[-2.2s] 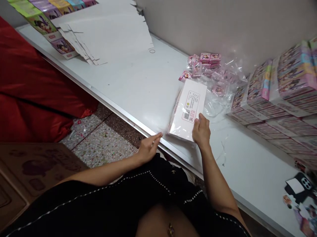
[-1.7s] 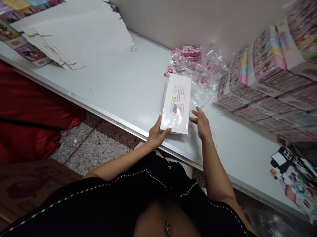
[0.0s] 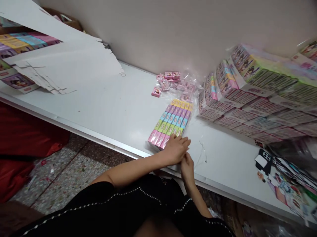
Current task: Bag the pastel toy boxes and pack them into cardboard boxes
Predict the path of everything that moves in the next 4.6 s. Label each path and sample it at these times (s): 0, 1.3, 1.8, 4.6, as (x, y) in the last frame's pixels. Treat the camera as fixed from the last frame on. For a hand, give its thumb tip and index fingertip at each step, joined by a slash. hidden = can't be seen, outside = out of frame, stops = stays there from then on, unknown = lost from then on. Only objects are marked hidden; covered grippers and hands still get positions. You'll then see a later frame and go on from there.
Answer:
bagged pack of pastel toy boxes: (171, 124) outside outside hidden
stack of flat white cardboard sheets: (69, 66) (69, 66) (69, 66) (89, 70)
left hand: (189, 150)/(192, 142) outside outside (97, 85)/(101, 90)
right hand: (181, 153)/(179, 148) outside (311, 84)/outside unknown

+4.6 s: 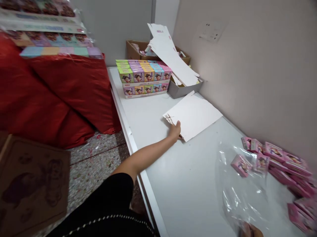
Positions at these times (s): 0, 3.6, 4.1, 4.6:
tray of pastel toy boxes with green end row: (144, 71) (172, 134) (218, 177) outside
stack of flat white cardboard sheets: (194, 117) (207, 130) stops

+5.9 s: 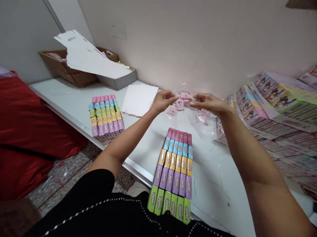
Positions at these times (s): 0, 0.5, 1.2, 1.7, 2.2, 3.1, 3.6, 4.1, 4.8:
clear plastic bag: (192, 115) (191, 105) (189, 102) (185, 112) (179, 123) (179, 126) (178, 127) (178, 129) (176, 132)
left hand: (182, 96)/(175, 100) (180, 100)/(170, 93) (188, 96)/(185, 96) (180, 102)/(175, 107) (172, 124)/(169, 130) (166, 130)/(167, 127) (168, 128)/(168, 124) (167, 131)/(169, 129) (164, 137)/(167, 133)
right hand: (188, 103)/(190, 103) (201, 89)/(204, 92) (184, 109)/(194, 89) (194, 116)/(194, 112) unknown

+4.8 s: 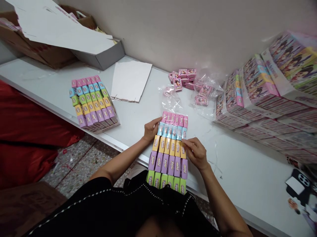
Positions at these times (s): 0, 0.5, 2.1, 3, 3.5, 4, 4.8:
tray of pastel toy boxes with green end row: (169, 151) (170, 151) (170, 152) (170, 154) (169, 154) (172, 145) (175, 131)
clear plastic bag: (172, 117) (172, 123) (171, 144) (171, 149) (169, 153) (170, 148) (173, 140)
left hand: (160, 123)/(162, 119) (159, 128)/(161, 123) (151, 158)/(155, 145) (133, 140)/(137, 129) (151, 151)/(155, 136) unknown
right hand: (186, 145)/(181, 140) (183, 154)/(181, 151) (186, 179)/(184, 173) (216, 166)/(201, 151) (187, 162)/(174, 153) unknown

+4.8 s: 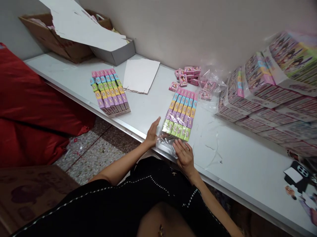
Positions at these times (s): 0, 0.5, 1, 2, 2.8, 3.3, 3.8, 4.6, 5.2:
tray of pastel toy boxes with green end row: (180, 115) (183, 117) (182, 115) (182, 114) (182, 119) (183, 117) (171, 112) (190, 124) (190, 121)
clear plastic bag: (178, 122) (181, 123) (180, 121) (181, 117) (180, 124) (180, 123) (171, 121) (187, 132) (187, 130)
left hand: (166, 136)/(161, 121) (166, 142)/(173, 139) (165, 143)/(170, 137) unknown
right hand: (179, 157)/(173, 148) (176, 158)/(169, 147) (169, 117)/(168, 109) (159, 143)/(167, 121) (168, 151)/(170, 141) (167, 147)/(171, 134) (179, 147)/(182, 129) (190, 159)/(199, 148) (190, 150)/(187, 142)

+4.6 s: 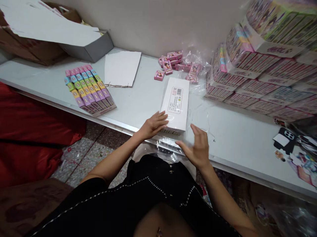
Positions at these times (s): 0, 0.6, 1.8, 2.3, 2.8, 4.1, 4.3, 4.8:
tray of pastel toy boxes with green end row: (175, 105) (175, 104) (173, 105) (174, 105) (174, 106) (170, 100) (170, 100) (172, 96)
clear plastic bag: (174, 115) (173, 113) (172, 115) (174, 112) (173, 114) (169, 103) (169, 102) (172, 99)
left hand: (165, 128)/(169, 123) (165, 128)/(169, 122) (169, 129)/(173, 125) (175, 131)/(177, 123) (174, 130)/(178, 124) (151, 130)/(153, 130) (147, 121)/(146, 113) (169, 122)/(163, 120)
right hand: (179, 140)/(187, 129) (180, 132)/(176, 125) (180, 135)/(175, 132) (181, 135)/(175, 133) (175, 152)/(169, 148) (175, 121)/(176, 124) stops

